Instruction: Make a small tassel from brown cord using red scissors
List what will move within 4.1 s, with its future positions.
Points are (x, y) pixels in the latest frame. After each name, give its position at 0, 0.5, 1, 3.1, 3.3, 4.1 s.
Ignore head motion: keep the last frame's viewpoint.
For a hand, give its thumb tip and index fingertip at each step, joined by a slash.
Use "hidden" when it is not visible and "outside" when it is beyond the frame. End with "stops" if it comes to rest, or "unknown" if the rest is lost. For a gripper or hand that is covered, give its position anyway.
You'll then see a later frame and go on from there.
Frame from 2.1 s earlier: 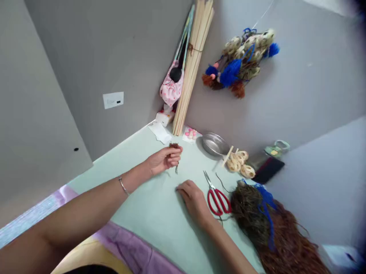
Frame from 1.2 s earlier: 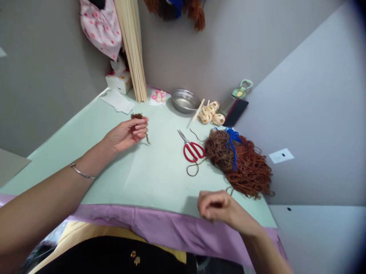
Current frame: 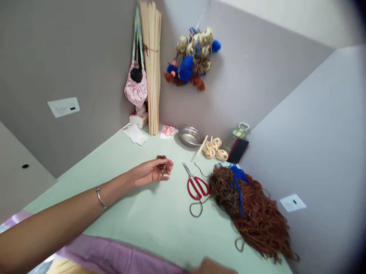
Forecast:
small brown cord tassel: (162, 161) (166, 139) (162, 130) (148, 135) stops
left hand: (169, 161)/(173, 165) (176, 130)/(178, 131) (175, 123)/(177, 130) (161, 128)/(169, 132) stops

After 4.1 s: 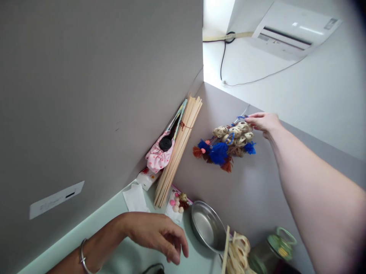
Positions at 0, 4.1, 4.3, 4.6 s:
left hand: outside/(190, 262) (180, 262)/(186, 255) (180, 257)/(185, 252) (181, 257)/(186, 255)

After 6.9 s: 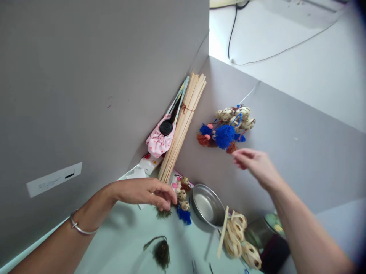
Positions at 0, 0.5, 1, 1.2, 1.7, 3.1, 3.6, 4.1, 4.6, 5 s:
woven ball ornament with blue and rust tassels: hidden hidden hidden hidden (245, 120) (245, 123) (245, 118) (246, 133) (247, 151) (237, 160)
right hand: (232, 155)/(233, 158) (248, 114)/(243, 114) (244, 112)/(246, 113) (249, 106)/(249, 104) (244, 109)/(242, 107) (244, 112)/(243, 111) (242, 106)/(241, 106) unknown

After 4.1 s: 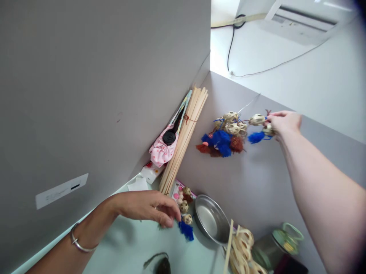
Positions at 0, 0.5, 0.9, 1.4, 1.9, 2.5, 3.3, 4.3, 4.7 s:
woven ball ornament with blue and rust tassels: (248, 144) (250, 164) (240, 172) (213, 191) (175, 232) stops
left hand: (174, 228)/(183, 224) (174, 229)/(183, 226) (179, 230)/(186, 226) (189, 208)/(188, 184) (187, 202)/(187, 189) (184, 201)/(186, 192) (184, 202)/(188, 195) stops

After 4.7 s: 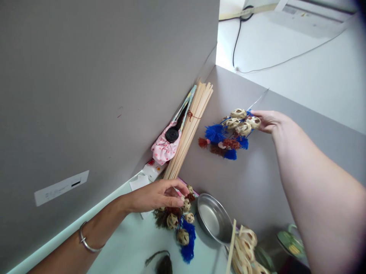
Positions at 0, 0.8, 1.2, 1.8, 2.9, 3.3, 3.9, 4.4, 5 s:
woven ball ornament with blue tassels: (244, 124) (251, 133) (247, 135) (250, 109) (180, 233) stops
woven ball ornament with two blue tassels: hidden hidden hidden hidden (252, 138) (247, 136) (249, 128) (252, 128) (255, 126)
left hand: (185, 205)/(191, 196) (185, 204)/(190, 196) (186, 205)/(190, 198) (184, 203)/(190, 196) (181, 200)/(186, 194) (181, 200)/(186, 195) stops
right hand: (245, 115)/(247, 115) (252, 129)/(253, 130) (245, 122)/(246, 106) (239, 107)/(248, 97) (253, 129)/(254, 127) (248, 124)/(249, 123) (251, 116)/(250, 114) (254, 116)/(250, 118) (252, 114)/(252, 114)

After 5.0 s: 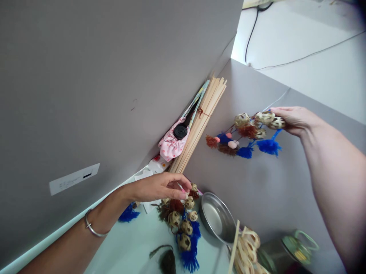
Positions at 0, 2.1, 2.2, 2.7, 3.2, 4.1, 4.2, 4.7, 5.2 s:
woven ball ornament with two blue tassels: (271, 126) (268, 138) (268, 138) (264, 136) (266, 130) (264, 139) (260, 148) (230, 215) (176, 247)
right hand: (268, 113)/(268, 112) (273, 122)/(275, 118) (274, 120)/(273, 118) (265, 124)/(270, 122) (272, 114)/(267, 114) (259, 128)/(260, 128) unknown

